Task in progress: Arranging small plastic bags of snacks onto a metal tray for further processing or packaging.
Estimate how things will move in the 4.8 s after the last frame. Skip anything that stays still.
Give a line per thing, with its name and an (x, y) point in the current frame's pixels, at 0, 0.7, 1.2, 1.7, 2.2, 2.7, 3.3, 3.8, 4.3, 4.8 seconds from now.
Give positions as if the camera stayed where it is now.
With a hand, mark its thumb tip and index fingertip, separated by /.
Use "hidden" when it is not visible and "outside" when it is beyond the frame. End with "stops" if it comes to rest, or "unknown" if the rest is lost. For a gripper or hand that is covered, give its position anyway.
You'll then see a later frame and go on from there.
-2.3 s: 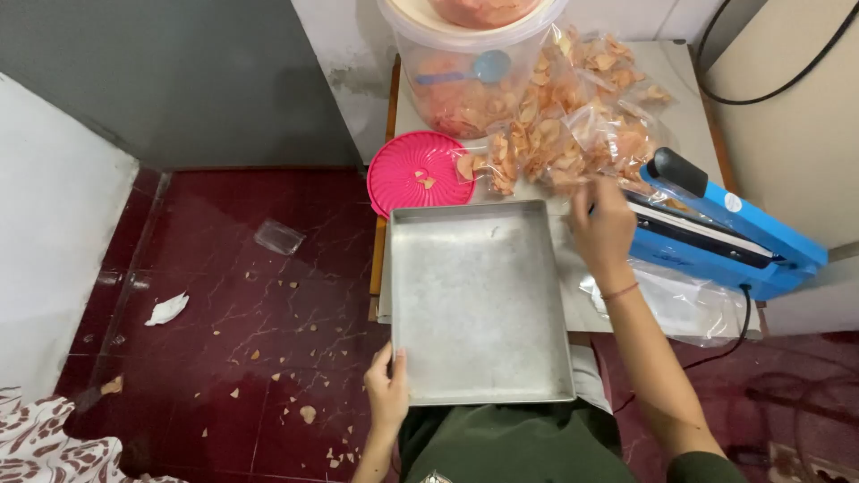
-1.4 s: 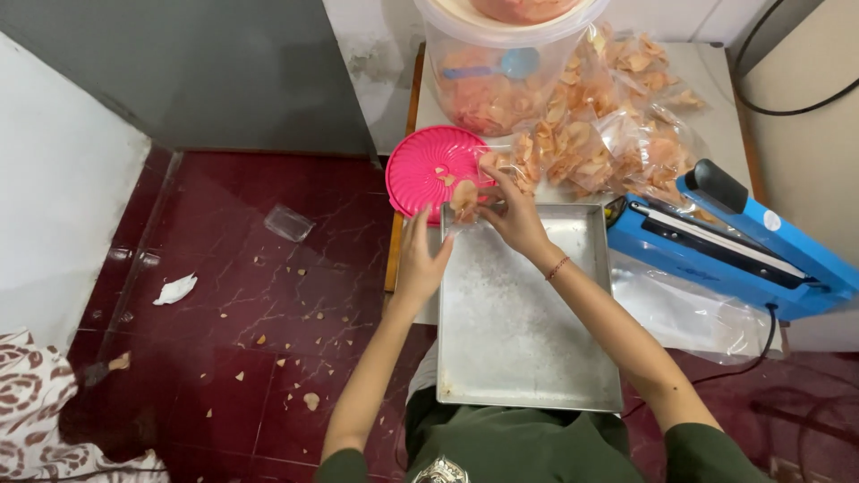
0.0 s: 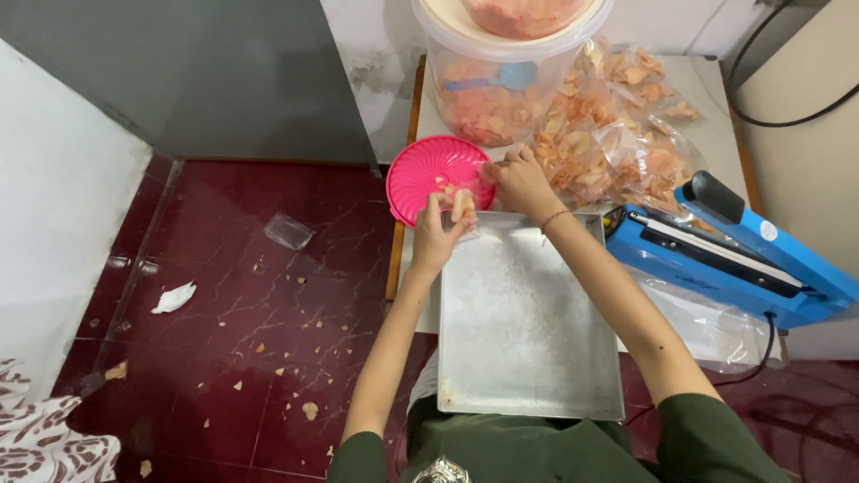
small clear bag of chips: (462, 205) (463, 205) (462, 205) (444, 207) (458, 238) (456, 209) (455, 212) (455, 212) (462, 214) (462, 211)
small clear bag of chips: (499, 174) (504, 205) (529, 219) (512, 221) (513, 219) (517, 213) (533, 206) (532, 221) (502, 215) (504, 210)
left hand: (478, 221)/(451, 203) (475, 218)/(453, 198) (473, 216)/(459, 193) (454, 207)/(425, 180) (478, 251)/(475, 220) (465, 227)/(457, 210) (473, 223)/(459, 211) (473, 221)/(439, 185) (482, 238)/(469, 213) (476, 235)/(471, 206)
right hand: (498, 185)/(488, 172) (514, 201)/(511, 183) (534, 192)/(530, 184) (505, 236)/(507, 229) (520, 220)/(526, 216) (503, 226)/(516, 213) (509, 224)/(539, 232) (532, 216)/(538, 219) (495, 236)/(529, 194) (496, 231)/(534, 187)

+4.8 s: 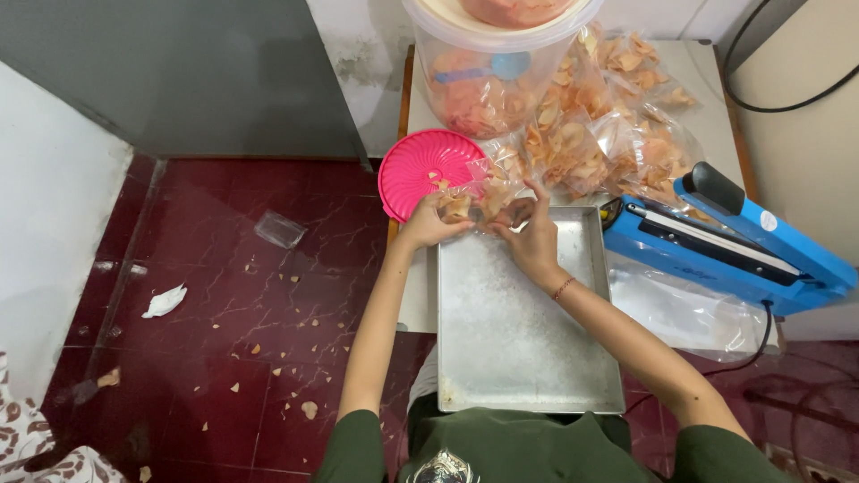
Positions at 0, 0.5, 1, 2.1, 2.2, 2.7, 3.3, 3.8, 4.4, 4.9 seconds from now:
small clear bag of chips: (497, 209) (502, 199) (503, 238) (503, 238) (503, 238) (503, 238) (511, 231) (464, 223) (488, 226) (460, 222)
small clear bag of chips: hidden hidden (562, 143) (479, 219) (471, 214) (462, 212) stops
left hand: (468, 229)/(462, 200) (484, 225)/(483, 200) (479, 222)/(476, 204) (452, 216)/(453, 185) (455, 214)/(461, 185) (473, 237)/(461, 198) (471, 232)/(457, 195) (459, 234)/(455, 190) (469, 231)/(456, 194) (449, 239)/(451, 196)
right hand: (489, 225)/(526, 179) (487, 228)/(532, 171) (537, 171)/(553, 152) (495, 214)/(490, 206) (479, 211)/(473, 204) (464, 198)/(463, 188) (519, 246)/(527, 235) (477, 247)/(488, 236) (490, 249)/(509, 259) (467, 248)/(481, 245)

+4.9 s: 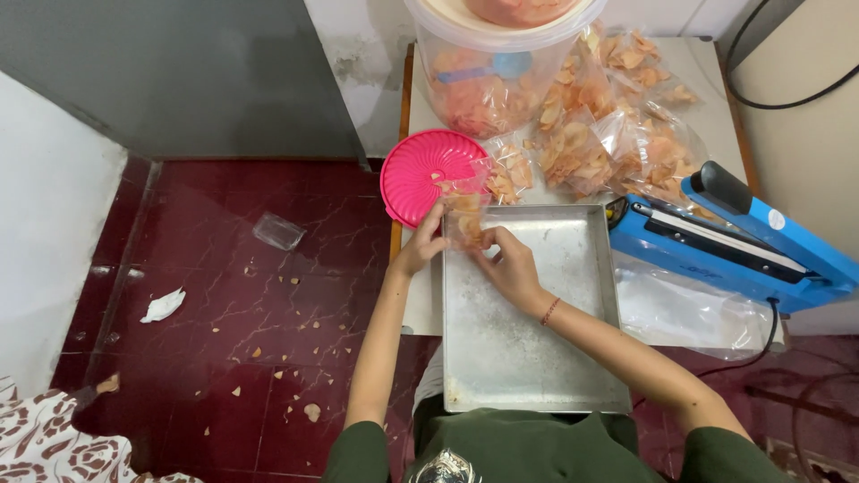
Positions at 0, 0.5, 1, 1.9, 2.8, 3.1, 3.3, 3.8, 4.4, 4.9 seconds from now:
small clear bag of chips: (501, 182) (501, 182) (499, 180) (491, 252) (465, 238) stops
small clear bag of chips: (517, 164) (517, 164) (517, 164) (517, 164) (517, 164) (517, 164) (513, 156) (512, 153) (527, 224) (480, 269)
left hand: (453, 243)/(454, 199) (481, 246)/(463, 205) (483, 248)/(463, 204) (479, 245)/(461, 203) (481, 261)/(456, 199) (480, 264)/(445, 193) (478, 264)/(444, 193) stops
right hand: (472, 251)/(486, 249) (493, 259)/(502, 252) (485, 201)/(511, 182) (493, 272)/(494, 249) (471, 272)/(498, 214) (526, 184)/(533, 160) (508, 179)/(523, 163) (509, 170)/(524, 170) (541, 226)/(537, 222) (480, 285)/(490, 276)

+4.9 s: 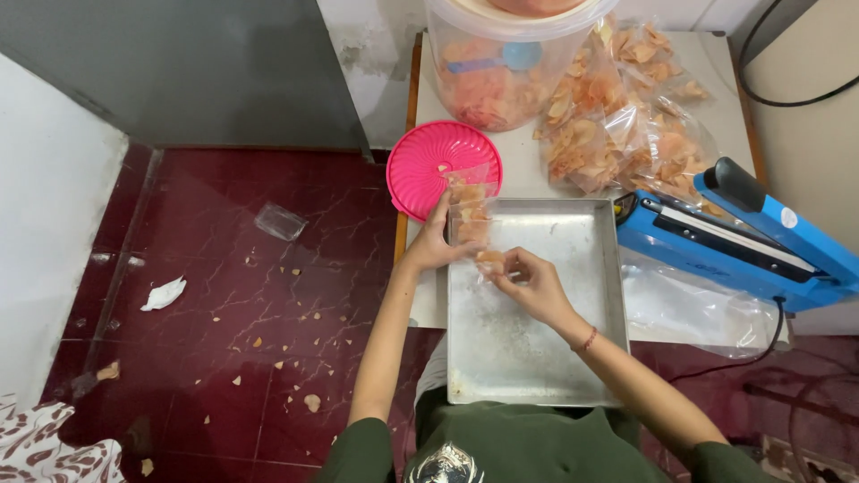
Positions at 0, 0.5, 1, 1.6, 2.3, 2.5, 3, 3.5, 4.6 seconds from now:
small clear bag of chips: (490, 263) (493, 276) (495, 296) (482, 243) (473, 239) (475, 249) (476, 251) (474, 249) (473, 240)
small clear bag of chips: hidden hidden hidden hidden (566, 159) (566, 159) (562, 164) (564, 200) (480, 250)
left hand: (482, 252)/(451, 187) (476, 254)/(449, 191) (474, 252)/(449, 190) (471, 257)/(451, 193) (479, 259)/(451, 193) (480, 260)/(450, 194) (482, 260)/(452, 193) (484, 258)/(452, 192) (456, 261)/(449, 190)
right hand: (487, 279)/(497, 270) (489, 286)/(506, 290) (497, 301)/(497, 306) (488, 261)/(500, 265) (482, 261)/(504, 239) (560, 182)/(568, 179) (578, 160)/(603, 126) (568, 182)/(573, 179) (485, 262)/(500, 242)

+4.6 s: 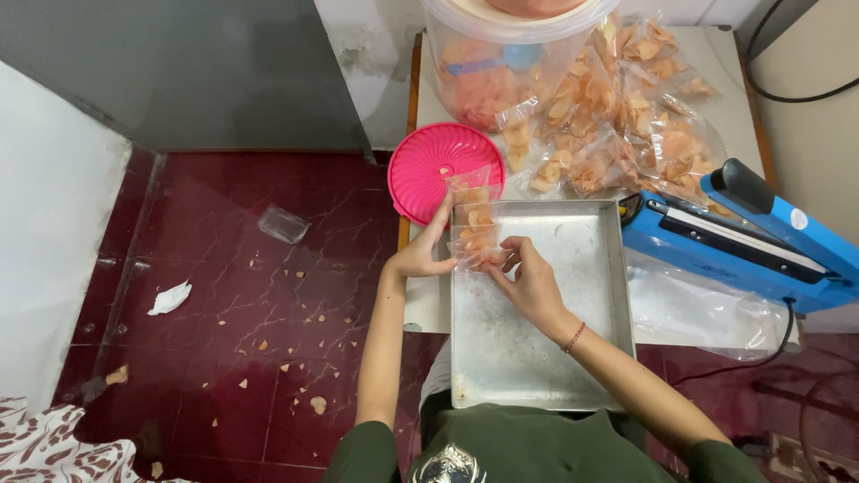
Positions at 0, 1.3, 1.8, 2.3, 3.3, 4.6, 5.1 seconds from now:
small clear bag of chips: (517, 137) (517, 137) (517, 137) (517, 137) (527, 283) (490, 296) (477, 280)
left hand: (459, 265)/(452, 194) (458, 258)/(443, 223) (471, 276)/(436, 234) (476, 283)/(434, 236) (466, 264)/(450, 245) (462, 267)/(444, 246) (488, 305)/(445, 267)
right hand: (489, 267)/(504, 246) (472, 278)/(494, 252) (494, 297)/(515, 243) (534, 159)/(547, 136) (526, 316)/(555, 233) (505, 312)/(511, 320) (499, 279)/(505, 274)

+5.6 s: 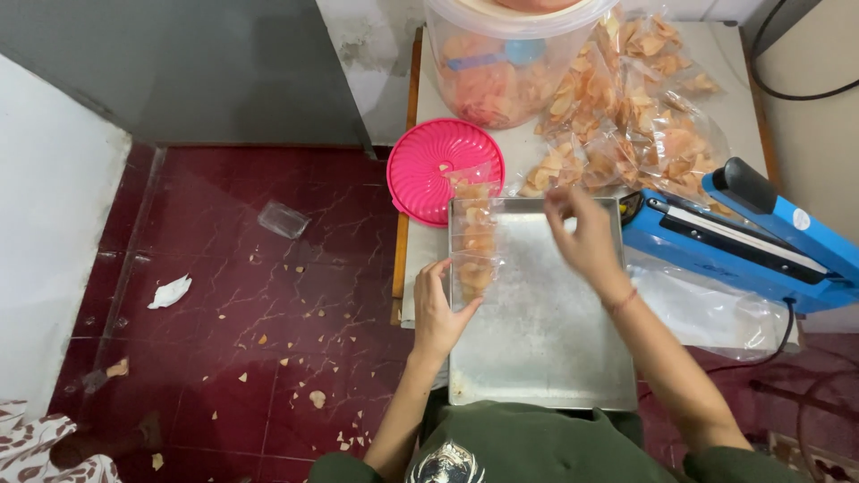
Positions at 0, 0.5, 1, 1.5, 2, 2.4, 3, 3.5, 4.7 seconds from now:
small clear bag of chips: (542, 176) (540, 179) (533, 175) (509, 288) (480, 289) stops
small clear bag of chips: hidden hidden hidden (552, 169) (552, 169) (552, 169) (552, 169) (552, 169) (521, 291)
left hand: (480, 301)/(449, 261) (485, 302)/(443, 244) (487, 300)/(449, 243) (490, 311)/(445, 243) (489, 314)/(449, 257) (485, 309)/(450, 255) (483, 303)/(450, 250) (482, 306)/(446, 250) (463, 291)/(451, 251)
right hand: (546, 206)/(546, 197) (546, 184)/(548, 165) (545, 170)/(541, 165) (516, 277)/(511, 270) (485, 282)/(483, 277) (495, 316)/(505, 267) (491, 298)/(503, 268) (526, 302)/(525, 262) (526, 298)/(533, 287)

